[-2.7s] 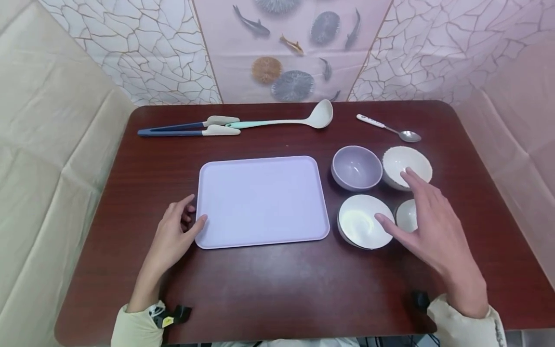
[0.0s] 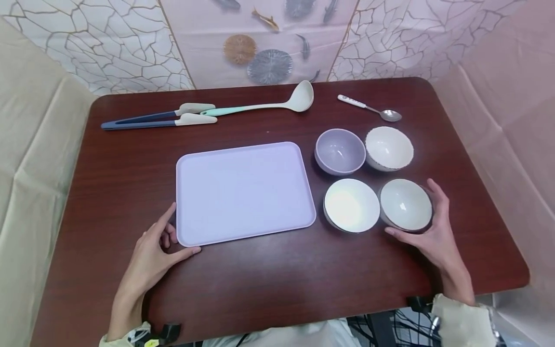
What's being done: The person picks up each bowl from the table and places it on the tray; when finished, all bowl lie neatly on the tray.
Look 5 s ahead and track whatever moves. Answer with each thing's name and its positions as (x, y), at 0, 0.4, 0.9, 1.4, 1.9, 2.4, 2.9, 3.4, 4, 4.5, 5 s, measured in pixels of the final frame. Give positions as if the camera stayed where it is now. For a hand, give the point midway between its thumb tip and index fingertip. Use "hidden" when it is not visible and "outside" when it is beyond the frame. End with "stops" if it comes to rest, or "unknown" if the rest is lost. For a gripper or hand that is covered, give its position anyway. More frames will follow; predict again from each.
small pale green bowl with brown rim: (405, 205) (405, 205) (405, 207) (411, 207) (409, 196) (382, 181) (341, 175) (309, 164) (243, 147) (205, 142) (191, 148)
right hand: (415, 205) (415, 204) (417, 205) (424, 205) (425, 193) (399, 176) (359, 170) (326, 159) (262, 145) (223, 139) (206, 145)

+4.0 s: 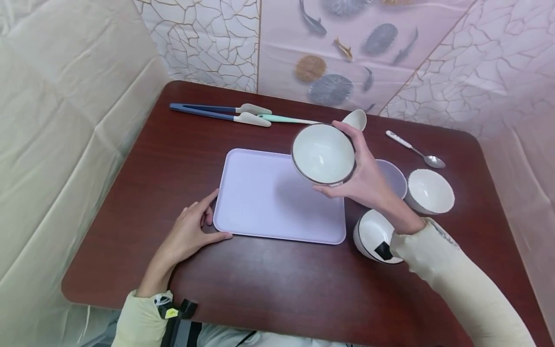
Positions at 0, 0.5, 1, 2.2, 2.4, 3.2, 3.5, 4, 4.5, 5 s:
small pale green bowl with brown rim: (323, 154) (287, 142) (266, 145) (256, 156) (256, 156) (254, 159) (255, 159) stops
right hand: (330, 156) (294, 143) (274, 145) (265, 155) (265, 155) (262, 158) (264, 159) (275, 158) (328, 140) (363, 132)

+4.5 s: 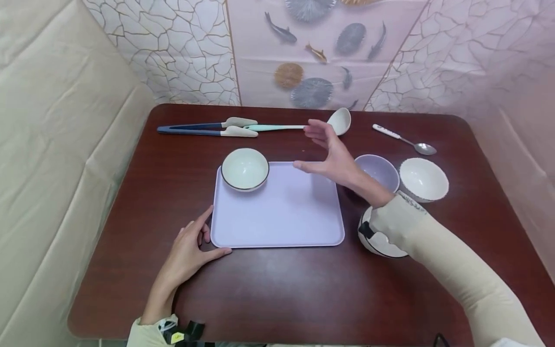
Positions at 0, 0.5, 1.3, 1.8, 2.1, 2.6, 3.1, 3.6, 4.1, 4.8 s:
white bowl with scalloped rim: (423, 180) (423, 180) (423, 180) (423, 180) (423, 180) (423, 180) (423, 180) (426, 179) (430, 170) (407, 152)
right hand: (307, 144) (339, 132) (447, 152) (449, 174) (441, 181) (433, 180) (430, 179) (431, 178) (438, 169) (416, 151)

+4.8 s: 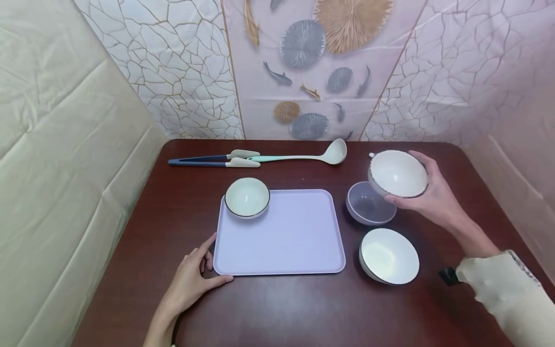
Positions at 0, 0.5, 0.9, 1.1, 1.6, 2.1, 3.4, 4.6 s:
white bowl with scalloped rim: (398, 175) (378, 174) (356, 179) (348, 180) (323, 189) (310, 192) (302, 199) (304, 199)
right hand: (403, 174) (385, 173) (363, 177) (354, 178) (330, 185) (317, 190) (310, 198) (332, 189)

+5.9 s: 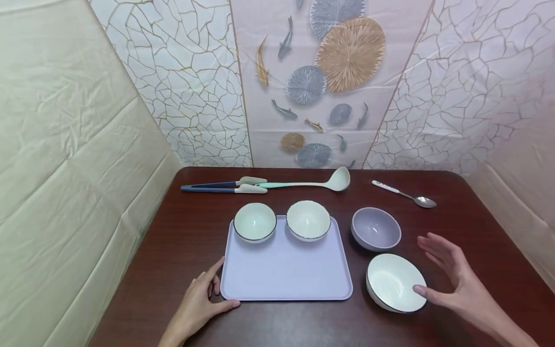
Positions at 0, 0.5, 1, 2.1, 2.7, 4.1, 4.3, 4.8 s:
larger white bowl with black rim: (396, 283) (396, 283) (396, 283) (395, 282) (387, 275) (273, 262) (268, 262) (264, 264)
right hand: (427, 260) (413, 281) (404, 280) (399, 280) (390, 272) (280, 260) (276, 260) (272, 262)

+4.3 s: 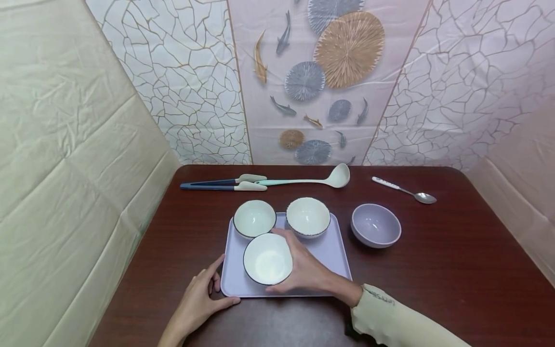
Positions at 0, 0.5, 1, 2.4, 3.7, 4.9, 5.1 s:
right hand: (275, 257) (271, 259) (266, 261) (350, 229) (389, 225) (379, 222) (379, 222)

